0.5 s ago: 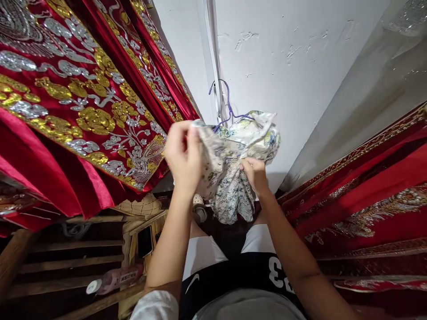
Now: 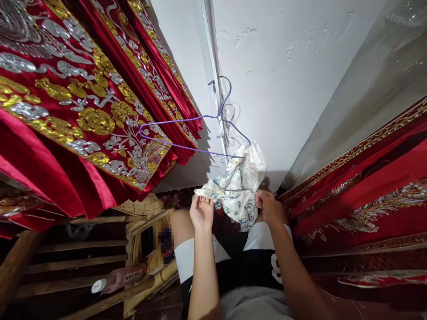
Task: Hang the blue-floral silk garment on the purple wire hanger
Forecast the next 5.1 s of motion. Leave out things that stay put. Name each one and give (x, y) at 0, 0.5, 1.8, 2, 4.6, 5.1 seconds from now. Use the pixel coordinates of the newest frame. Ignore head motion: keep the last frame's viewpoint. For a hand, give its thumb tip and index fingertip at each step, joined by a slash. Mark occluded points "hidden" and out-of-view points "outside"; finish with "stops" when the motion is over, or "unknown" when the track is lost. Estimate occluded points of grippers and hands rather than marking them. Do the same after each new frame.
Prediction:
white blue-floral silk garment: (240, 185) (237, 212) (228, 191) (226, 188) (203, 230) (214, 167)
left hand: (199, 193)/(200, 196) (252, 217)/(255, 208) (188, 191)/(191, 175) (189, 164)/(192, 166) unknown
right hand: (252, 194)/(258, 204) (236, 201)/(229, 216) (251, 156)/(255, 161) (253, 158)/(256, 162) outside/(207, 245) (253, 227)/(238, 210)

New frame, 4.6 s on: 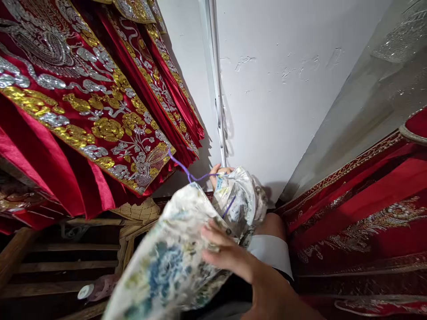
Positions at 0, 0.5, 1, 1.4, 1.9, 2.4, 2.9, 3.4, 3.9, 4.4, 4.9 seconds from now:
white blue-floral silk garment: (193, 236) (210, 175) (219, 188) (218, 186) (229, 179) (230, 178) (225, 183) (229, 184) (230, 211) (230, 205) (215, 192)
right hand: outside/(196, 250) (243, 237)/(230, 219) (234, 213)/(238, 217) (234, 213)/(236, 222) (223, 200)/(224, 208) (223, 151)/(223, 156) (226, 162)/(231, 168) (236, 202)/(240, 209) (237, 202)/(221, 211) (238, 180)/(234, 169) (238, 160)/(248, 164)

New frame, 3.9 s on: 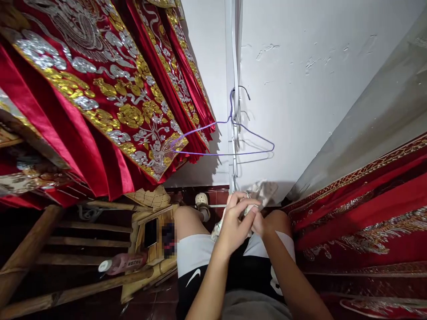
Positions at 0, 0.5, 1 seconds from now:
white blue-floral silk garment: (242, 203) (240, 198) (226, 184)
left hand: (254, 206)/(258, 201) (224, 219)/(218, 218) (196, 177)/(188, 190)
right hand: (249, 195)/(231, 203) (250, 173)/(247, 162) (251, 154)/(261, 158)

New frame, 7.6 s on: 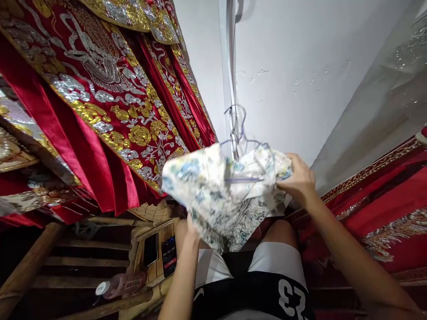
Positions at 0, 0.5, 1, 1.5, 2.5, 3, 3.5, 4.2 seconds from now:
white blue-floral silk garment: (225, 191) (232, 196) (232, 191) (226, 192) (243, 183) (240, 182) (244, 193) (243, 229)
right hand: (271, 174)/(279, 159) (264, 185)/(271, 162) (244, 215)/(254, 220) (250, 216)/(252, 226) (245, 154)/(244, 159) (245, 171)/(246, 179) (256, 204)/(262, 215) (241, 220)/(238, 210)

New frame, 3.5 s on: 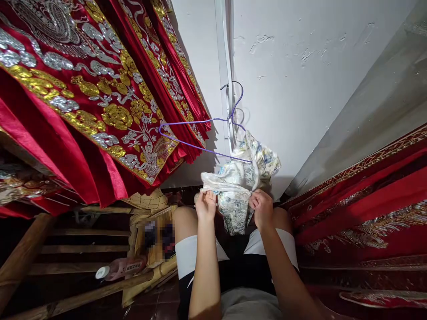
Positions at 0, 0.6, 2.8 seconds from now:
white blue-floral silk garment: (240, 182) (238, 218) (246, 172)
purple wire hanger: (220, 137) (220, 137) (243, 125)
left hand: (205, 189)/(205, 191) (233, 193)/(236, 185) (197, 150)/(194, 150)
right hand: (252, 193)/(258, 204) (236, 209)/(234, 200) (292, 138)/(272, 142)

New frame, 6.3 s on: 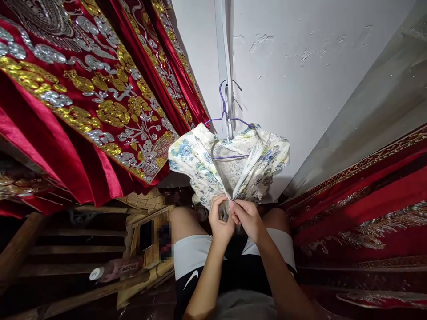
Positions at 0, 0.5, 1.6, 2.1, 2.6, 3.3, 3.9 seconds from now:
white blue-floral silk garment: (230, 169) (237, 169) (228, 169) (252, 187) (236, 222) (221, 182) (220, 177)
left hand: (229, 207)/(225, 200) (237, 202)/(238, 202) (168, 161)/(181, 164) (226, 197)/(229, 202) (232, 204)/(232, 183) (191, 178)/(187, 184) (184, 154)/(177, 160)
right hand: (229, 202)/(235, 217) (229, 140)/(228, 151) (228, 190)/(231, 202) (257, 195)/(256, 208) (231, 206)/(233, 212) (251, 154)/(254, 158) (260, 147)/(270, 127)

